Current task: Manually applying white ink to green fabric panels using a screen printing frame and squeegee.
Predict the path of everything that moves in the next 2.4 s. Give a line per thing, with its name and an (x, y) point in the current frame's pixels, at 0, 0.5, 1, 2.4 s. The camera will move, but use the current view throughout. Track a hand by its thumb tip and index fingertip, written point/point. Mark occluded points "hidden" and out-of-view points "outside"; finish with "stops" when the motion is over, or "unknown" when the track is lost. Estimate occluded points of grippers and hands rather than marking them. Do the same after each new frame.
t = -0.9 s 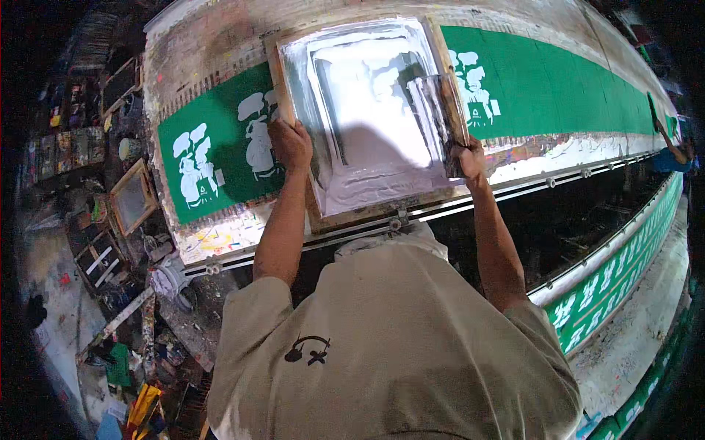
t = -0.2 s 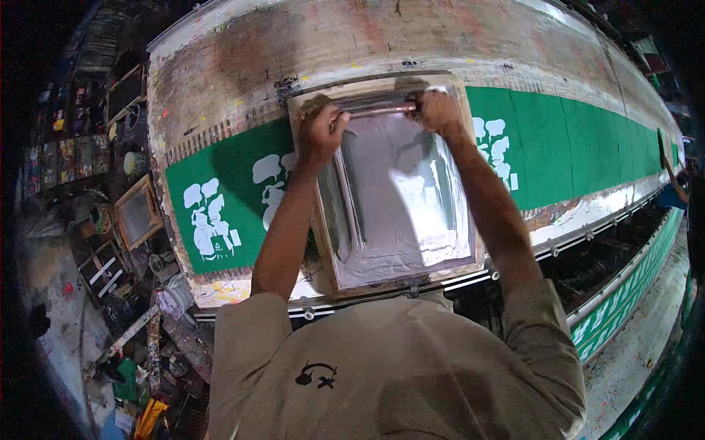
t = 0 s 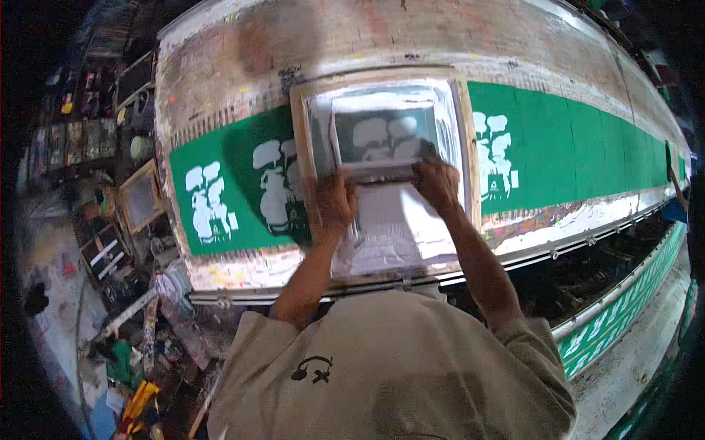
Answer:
wooden screen printing frame: (386, 176) (389, 177) (387, 176) (484, 164)
wooden-handled squeegee: (384, 175) (388, 231) (386, 128) (475, 142)
left hand: (354, 187)/(346, 177) (325, 214)/(311, 208) (322, 215)/(304, 209) (461, 148)/(454, 135)
right hand: (415, 175)/(420, 172) (427, 235)/(422, 226) (425, 138)/(426, 129) (500, 145)/(502, 142)

